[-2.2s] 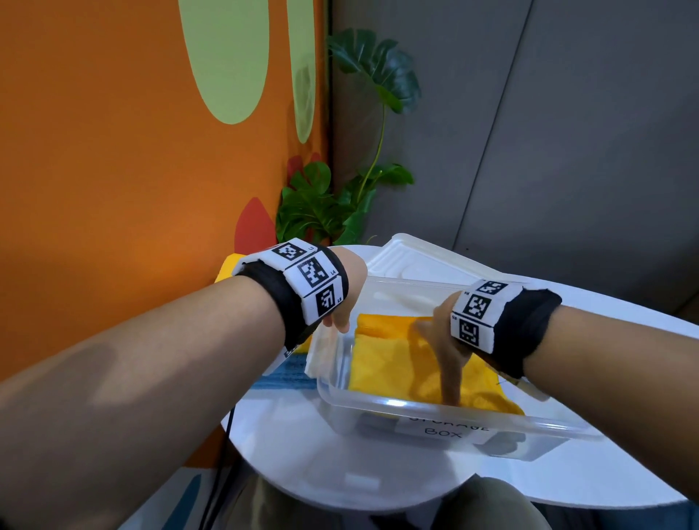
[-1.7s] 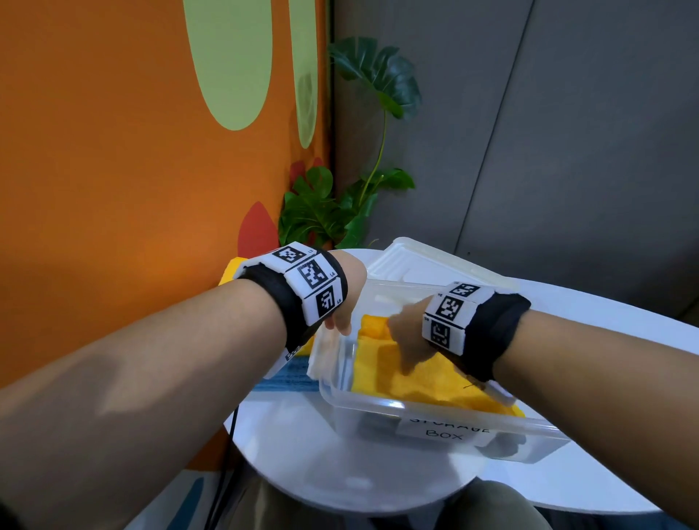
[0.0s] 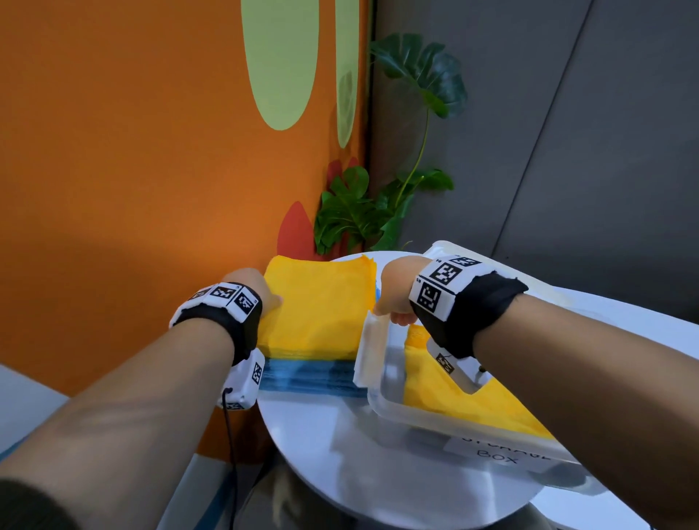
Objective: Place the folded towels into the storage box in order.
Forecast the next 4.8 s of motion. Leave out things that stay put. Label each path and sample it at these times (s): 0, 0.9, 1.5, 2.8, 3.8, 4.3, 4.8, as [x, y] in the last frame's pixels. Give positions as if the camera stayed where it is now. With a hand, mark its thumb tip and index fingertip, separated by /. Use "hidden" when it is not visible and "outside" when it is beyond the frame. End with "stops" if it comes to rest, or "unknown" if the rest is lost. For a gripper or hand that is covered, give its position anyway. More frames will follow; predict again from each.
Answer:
yellow folded towel: [318, 307] [390, 218] [481, 240] [512, 383] [477, 390] [468, 386] [466, 400]
left hand: [280, 299]/[256, 307] [387, 159]/[393, 160] [444, 178]/[433, 184] [442, 351]/[418, 315] [390, 319]/[378, 313] [394, 319]/[374, 314] [399, 319]/[377, 319]
right hand: [375, 309]/[393, 316] [423, 216]/[429, 275] [528, 236]/[519, 240] [571, 379]/[589, 381] [437, 350]/[436, 344] [418, 358]/[424, 324] [420, 407]/[423, 338]

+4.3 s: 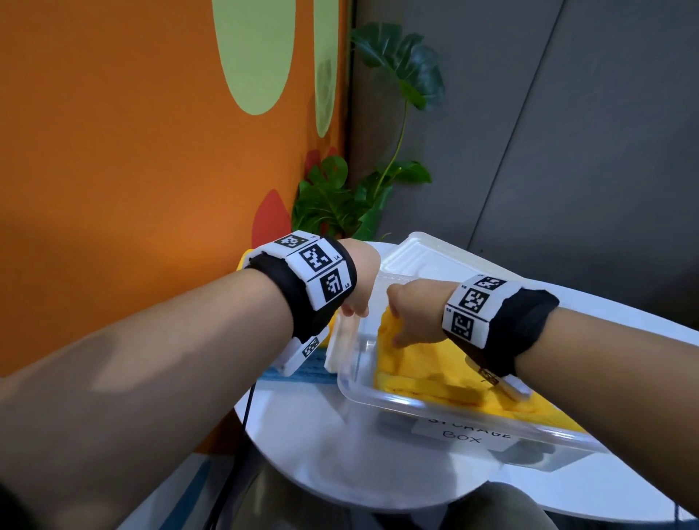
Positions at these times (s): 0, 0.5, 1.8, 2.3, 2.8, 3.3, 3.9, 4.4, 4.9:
yellow folded towel: [437, 369] [435, 384] hidden hidden [449, 369] [442, 377] [432, 375] stops
yellow folded towel: [245, 259] [245, 259] [245, 259] [245, 259] [245, 259] [245, 259] [245, 259] [297, 297] [300, 259]
right hand: [389, 344]/[396, 311] [390, 392]/[396, 325] unknown

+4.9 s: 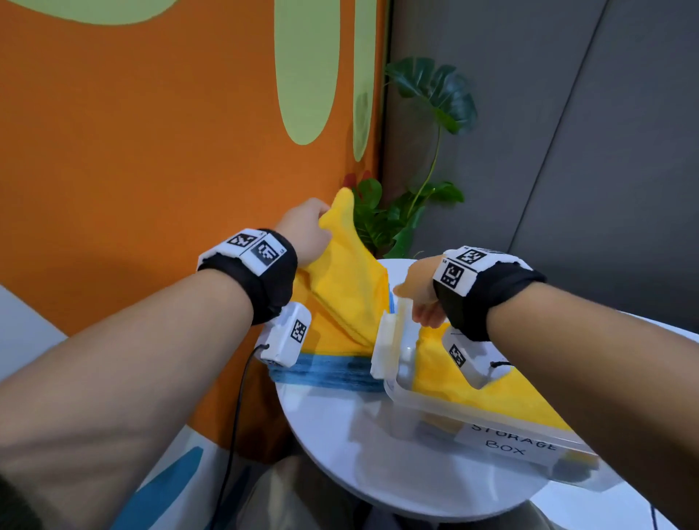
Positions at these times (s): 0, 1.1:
yellow folded towel: [345, 273] [462, 257]
left hand: [327, 226]/[329, 211] [417, 250]/[417, 231]
right hand: [395, 289]/[413, 315] [523, 229]/[529, 237]

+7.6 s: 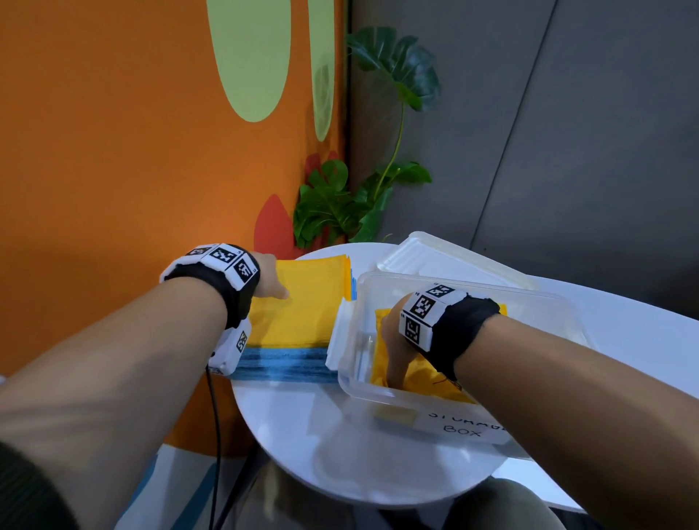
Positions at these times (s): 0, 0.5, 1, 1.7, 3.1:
yellow folded towel: [300, 303] [300, 284] [300, 265] [404, 208] [454, 340]

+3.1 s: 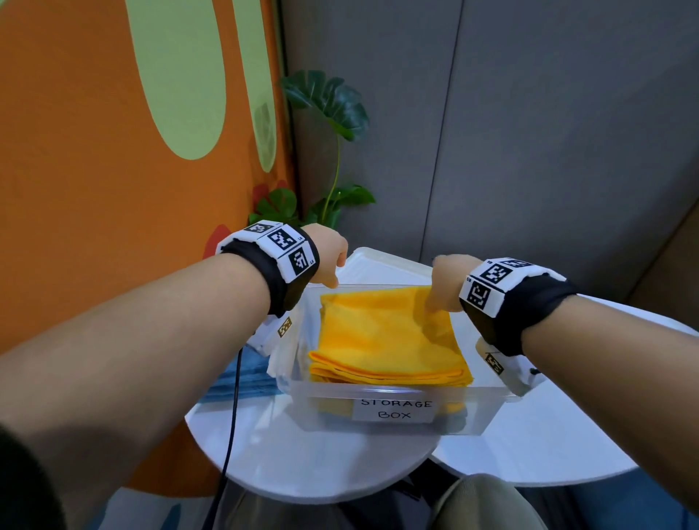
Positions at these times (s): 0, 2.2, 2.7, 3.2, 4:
yellow folded towel: [384, 337] hidden [382, 347] [380, 347] [381, 359]

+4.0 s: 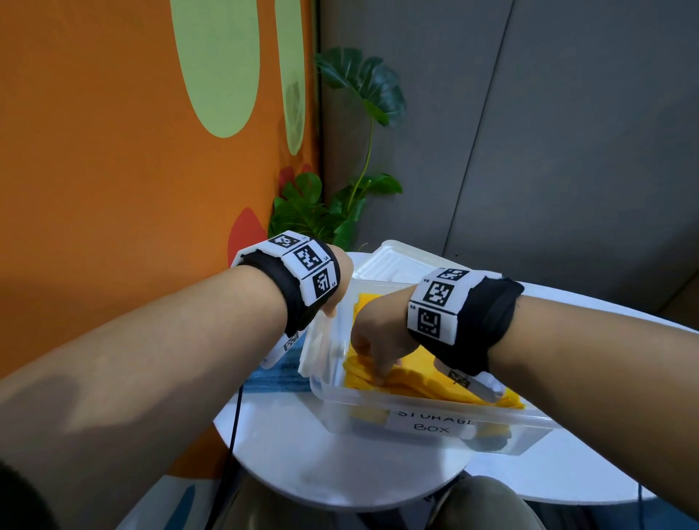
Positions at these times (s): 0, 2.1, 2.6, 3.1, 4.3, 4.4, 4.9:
blue folded towel: [278, 369] [278, 369] [271, 335] [265, 307] [426, 248] [441, 267] [437, 338]
left hand: [342, 306]/[327, 295] [308, 306]/[278, 301] unknown
right hand: [372, 374]/[380, 362] [354, 317]/[368, 316] unknown

